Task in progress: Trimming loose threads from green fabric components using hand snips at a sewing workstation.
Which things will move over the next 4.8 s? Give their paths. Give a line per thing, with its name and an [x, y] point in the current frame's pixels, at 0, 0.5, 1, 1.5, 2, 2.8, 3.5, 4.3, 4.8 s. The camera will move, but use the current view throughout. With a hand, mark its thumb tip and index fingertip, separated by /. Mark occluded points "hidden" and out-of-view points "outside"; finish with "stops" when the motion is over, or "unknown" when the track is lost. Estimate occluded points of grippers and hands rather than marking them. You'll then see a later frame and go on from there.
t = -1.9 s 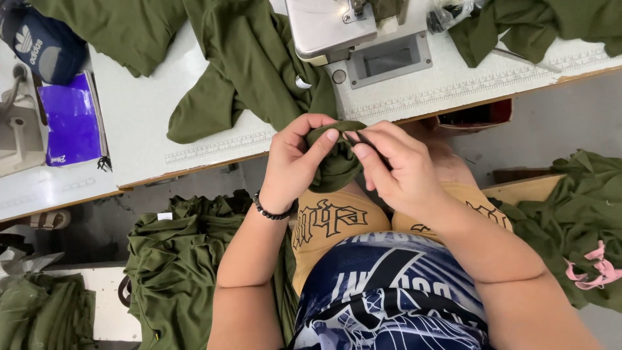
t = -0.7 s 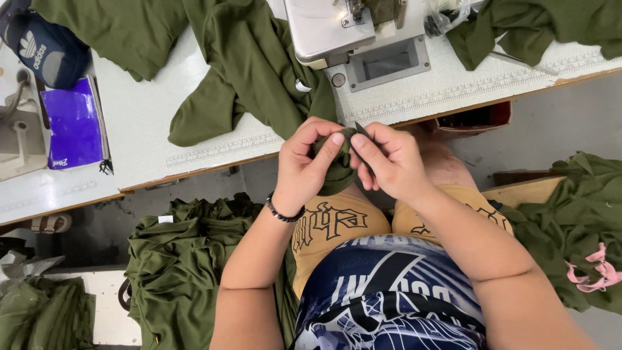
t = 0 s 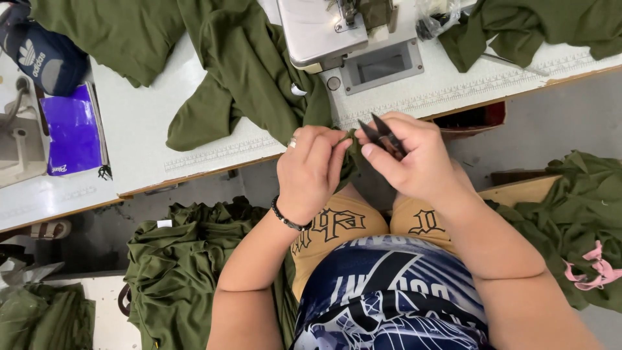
black thread snips: [383, 137] [383, 124] [374, 133] [424, 98] [447, 82] [466, 74] [519, 47] [364, 134] [361, 144]
green shirt with white label: [262, 86] [262, 86] [239, 84] [229, 82] [234, 80] [232, 77] [233, 83] [255, 83] [256, 83]
left hand: [347, 140]/[341, 140] [348, 155]/[357, 138] [333, 152]/[340, 152] [338, 172]/[330, 164] [344, 163]/[340, 142] [335, 161]/[320, 163] [303, 141]/[288, 134] [330, 130]/[332, 126] [333, 137]/[335, 133]
right hand: [363, 144]/[361, 139] [368, 145]/[368, 147] [349, 142]/[351, 146] [399, 118]/[397, 114] [419, 100]/[418, 106] [441, 97]/[437, 96] [474, 69]/[474, 67] [371, 133]/[354, 130] [356, 144]/[343, 139]

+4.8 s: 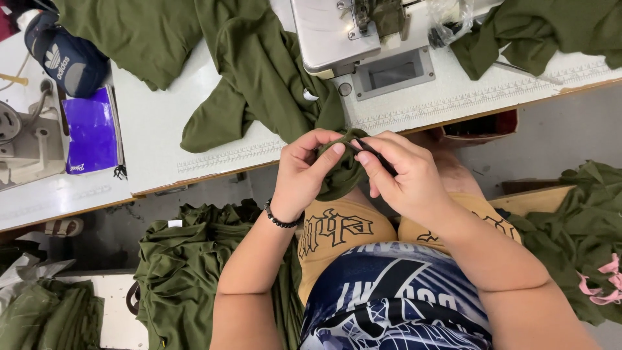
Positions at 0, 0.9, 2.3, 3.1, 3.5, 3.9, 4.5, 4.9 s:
black thread snips: [371, 153] [375, 152] [377, 154] [373, 143] [383, 141] [391, 145] [373, 156] [376, 156]
green shirt with white label: [270, 91] [271, 90] [271, 89] [272, 90] [275, 92] [261, 85] [251, 82] [249, 84]
left hand: [344, 146]/[346, 141] [346, 148]/[348, 143] [347, 147]/[349, 145] [352, 145]/[355, 144] [354, 154]/[350, 150] [356, 169]/[368, 154] [344, 157]/[340, 136] [336, 154]/[333, 142]
right hand: [366, 153]/[354, 147] [370, 150]/[357, 148] [367, 148]/[357, 148] [364, 142]/[361, 166] [379, 149]/[366, 153] [372, 148]/[384, 161] [360, 157]/[360, 150] [363, 149]/[363, 153]

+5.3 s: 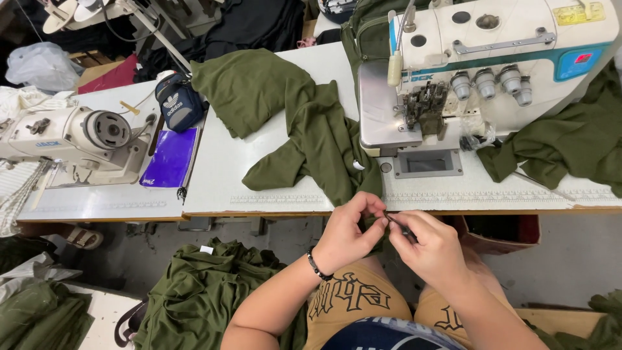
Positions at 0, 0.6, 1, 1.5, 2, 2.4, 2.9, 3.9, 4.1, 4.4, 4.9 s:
black thread snips: [400, 227] [411, 216] [409, 215] [410, 217] [411, 220] [406, 228] [413, 223] [412, 221] [412, 224] [412, 226] [412, 215]
left hand: [383, 220]/[382, 210] [380, 215]/[379, 212] [373, 211]/[373, 213] [380, 220]/[378, 219] [379, 221]/[379, 219] [379, 223]/[379, 221] [377, 222]/[378, 222] [382, 223]/[386, 221] [381, 225]/[384, 223] [382, 225]/[383, 224] [381, 217]/[383, 214]
right hand: [393, 221]/[393, 222] [395, 218]/[394, 219] [394, 218]/[391, 220] [393, 219]/[392, 222] [394, 223]/[398, 224] [389, 224]/[389, 225] [394, 223]/[400, 226] [395, 220]/[397, 222] [392, 221]/[392, 222] [393, 223]/[392, 225] [392, 208]/[391, 212]

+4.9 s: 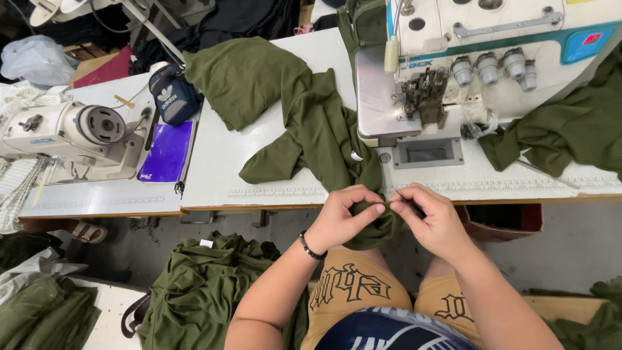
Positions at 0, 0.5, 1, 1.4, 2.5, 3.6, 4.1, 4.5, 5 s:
black thread snips: [413, 207] [413, 207] [402, 209] [406, 210] [415, 192] [446, 194] [448, 212] [398, 289] [430, 308]
green shirt with white label: [320, 138] [333, 148] [335, 147] [331, 147] [316, 141] [311, 142] [304, 271] [356, 340] outside
left hand: [382, 209]/[384, 206] [370, 200]/[373, 198] [379, 210]/[379, 208] [381, 212]/[382, 206] [370, 221]/[363, 224] [368, 234]/[363, 225] outside [387, 297]/[374, 286] [371, 322]/[370, 316]
right hand: [393, 200]/[392, 203] [411, 206]/[397, 208] [391, 206]/[387, 206] [395, 207]/[395, 213] [395, 204]/[395, 206] [422, 204]/[422, 203] [428, 223]/[426, 219] [375, 301]/[370, 295] [391, 321]/[393, 312]

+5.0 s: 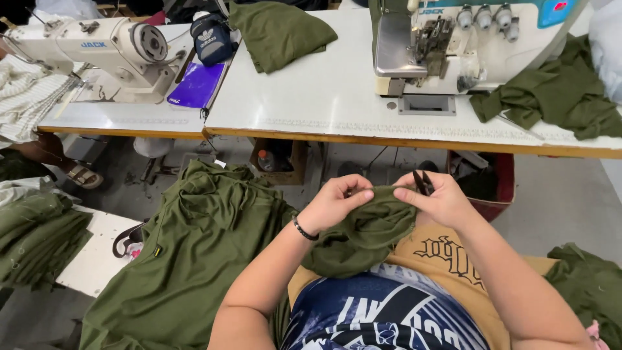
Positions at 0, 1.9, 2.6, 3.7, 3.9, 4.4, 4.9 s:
black thread snips: [424, 185] hidden [429, 238] [418, 240] [423, 236] [420, 237] [415, 240]
green shirt with white label: [362, 231] [348, 252] [362, 244] stops
left hand: [374, 196]/[373, 195] [352, 254]/[354, 250] [365, 247]/[362, 241] [360, 232]/[368, 234] [371, 252]/[368, 243] [366, 245]/[365, 238] [367, 247]/[367, 240]
right hand: [391, 197]/[393, 192] outside [397, 234]/[398, 229] [392, 240]/[395, 236] [396, 234]/[398, 232] [393, 239]/[397, 233] [392, 242]/[394, 238]

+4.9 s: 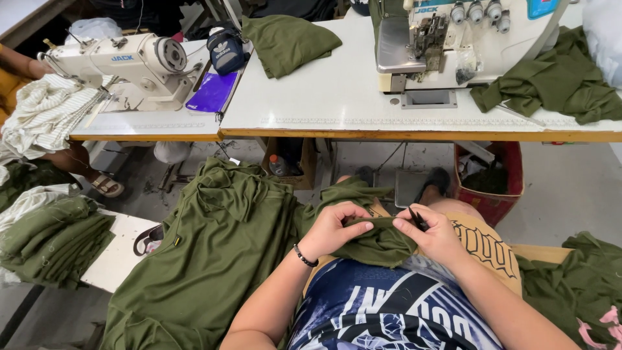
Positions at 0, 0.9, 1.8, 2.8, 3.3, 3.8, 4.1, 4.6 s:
black thread snips: [418, 220] [413, 223] [416, 213] [422, 209] [397, 225] [394, 227] stops
green shirt with white label: [363, 227] [362, 228] [364, 223] [369, 221] [359, 212] stops
right hand: [395, 222]/[397, 219] [392, 226]/[396, 229] [398, 216]/[398, 212] [404, 208]/[406, 210] [391, 221]/[384, 218] stops

